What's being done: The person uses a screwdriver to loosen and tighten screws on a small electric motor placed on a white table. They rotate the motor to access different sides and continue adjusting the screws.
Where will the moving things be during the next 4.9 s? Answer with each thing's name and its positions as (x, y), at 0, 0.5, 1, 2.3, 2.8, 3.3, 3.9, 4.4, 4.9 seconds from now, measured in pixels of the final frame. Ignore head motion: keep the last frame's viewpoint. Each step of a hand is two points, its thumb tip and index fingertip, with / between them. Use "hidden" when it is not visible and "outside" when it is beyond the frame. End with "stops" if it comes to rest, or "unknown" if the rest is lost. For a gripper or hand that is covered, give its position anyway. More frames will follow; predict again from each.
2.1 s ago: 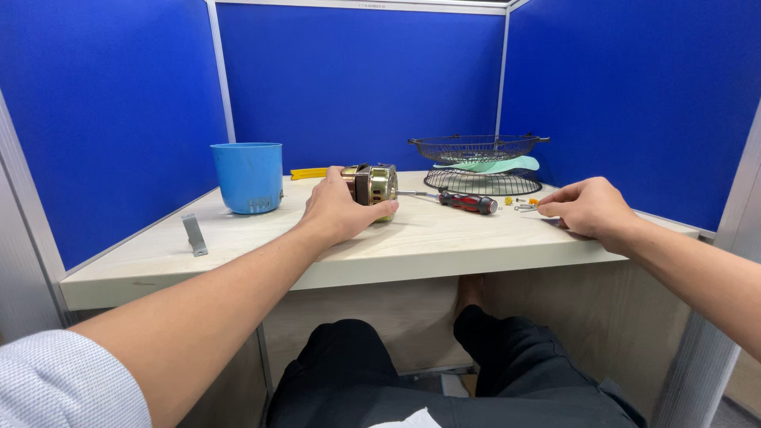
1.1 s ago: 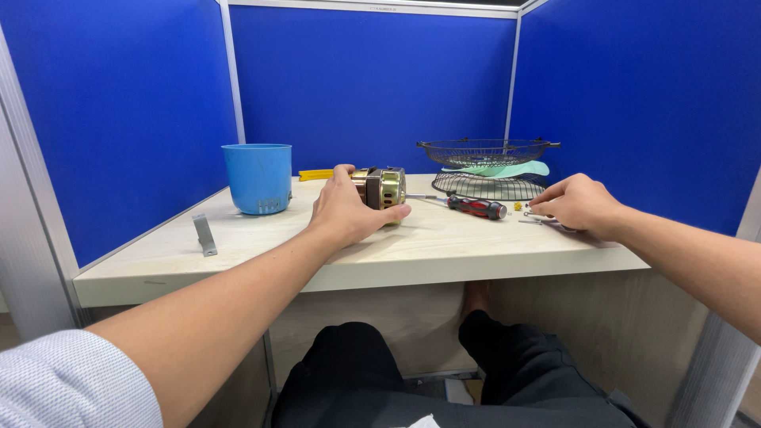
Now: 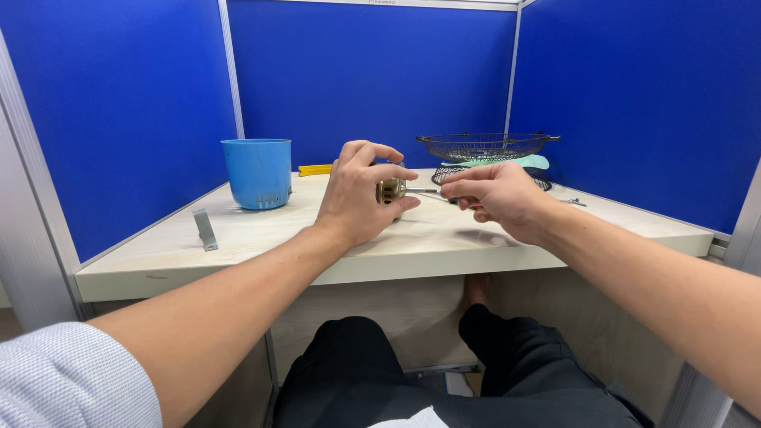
small brass-colored electric motor: (386, 190) (386, 191) (386, 191) (406, 193) (405, 192) (408, 193) stops
long silver screw: (433, 196) (426, 196) hidden (424, 172) (412, 170) (409, 172) (410, 173) hidden hidden
left hand: (416, 203)/(411, 181) (420, 204)/(419, 197) (387, 165)/(385, 167) (385, 170)/(390, 174) (389, 169)/(391, 175) (394, 172)/(396, 174) (392, 171)/(397, 172) (375, 164)/(381, 164) (372, 170)/(375, 163)
right hand: (445, 190)/(440, 190) (427, 198)/(428, 185) (484, 210)/(496, 198) (439, 179)/(443, 177) (430, 175)/(433, 170) (422, 177)/(422, 168) (430, 172)/(428, 156) (412, 209)/(423, 163) (416, 208)/(428, 160)

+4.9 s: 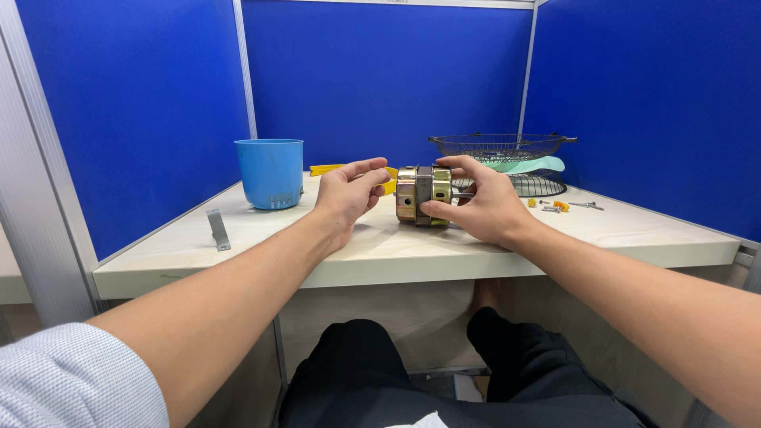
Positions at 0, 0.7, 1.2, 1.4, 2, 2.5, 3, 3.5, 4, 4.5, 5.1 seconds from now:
left hand: (384, 172)/(386, 165) (393, 167)/(396, 165) (408, 179)/(406, 175) (410, 177)/(411, 175) (411, 178)/(413, 177) (415, 178)/(415, 177) stops
right hand: (426, 210)/(440, 162) (430, 215)/(449, 168) (431, 216)/(451, 168) (431, 216)/(448, 165) (430, 212)/(444, 173) (435, 210)/(444, 182) (437, 210)/(444, 193) stops

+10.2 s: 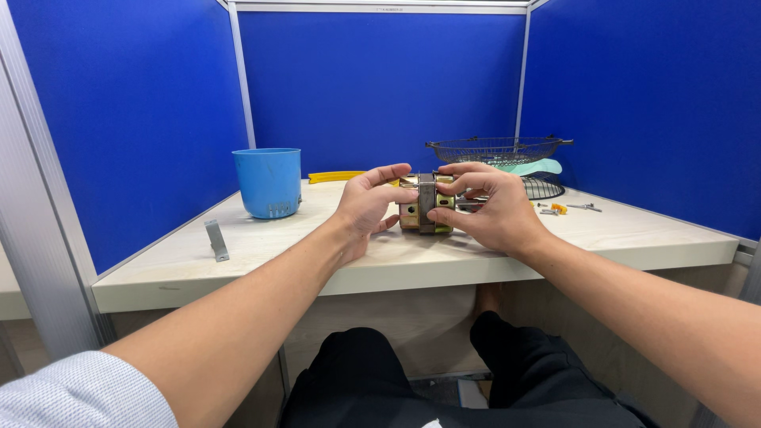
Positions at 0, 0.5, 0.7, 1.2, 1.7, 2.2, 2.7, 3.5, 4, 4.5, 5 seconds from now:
right hand: (434, 215)/(439, 198) (432, 214)/(439, 197) (435, 215)/(439, 198) (433, 215)/(439, 198) (435, 214)/(439, 196) (434, 214)/(440, 198) (433, 215)/(440, 199) (434, 215)/(439, 198) (440, 194)/(439, 187) (440, 188)/(442, 179) (440, 186)/(430, 179)

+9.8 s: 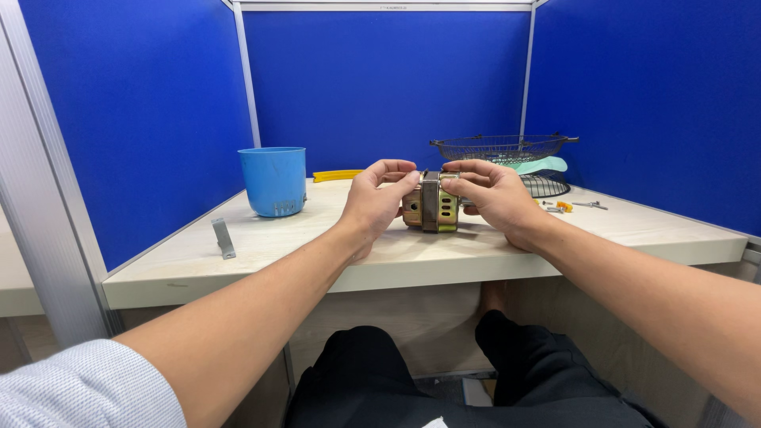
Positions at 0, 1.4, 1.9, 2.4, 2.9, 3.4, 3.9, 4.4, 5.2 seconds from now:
small brass-colored electric motor: (430, 202) (424, 199) (423, 198) (411, 196) stops
red and black screwdriver: hidden hidden hidden (471, 202) (486, 197) (488, 185) (492, 182) (497, 188) (492, 184)
left hand: (416, 175)/(415, 170) (413, 174)/(412, 175) (433, 204)/(402, 177) (419, 201)/(392, 176) (394, 179)/(394, 176) (407, 185)/(392, 175) (395, 176)/(391, 176) stops
right hand: (447, 183)/(444, 171) (442, 182)/(439, 165) (449, 171)/(450, 163) (486, 202)/(493, 186) (495, 197)/(495, 186) (502, 189)/(497, 192) (504, 195)/(500, 192) (514, 199)/(509, 186) (505, 198)/(500, 176)

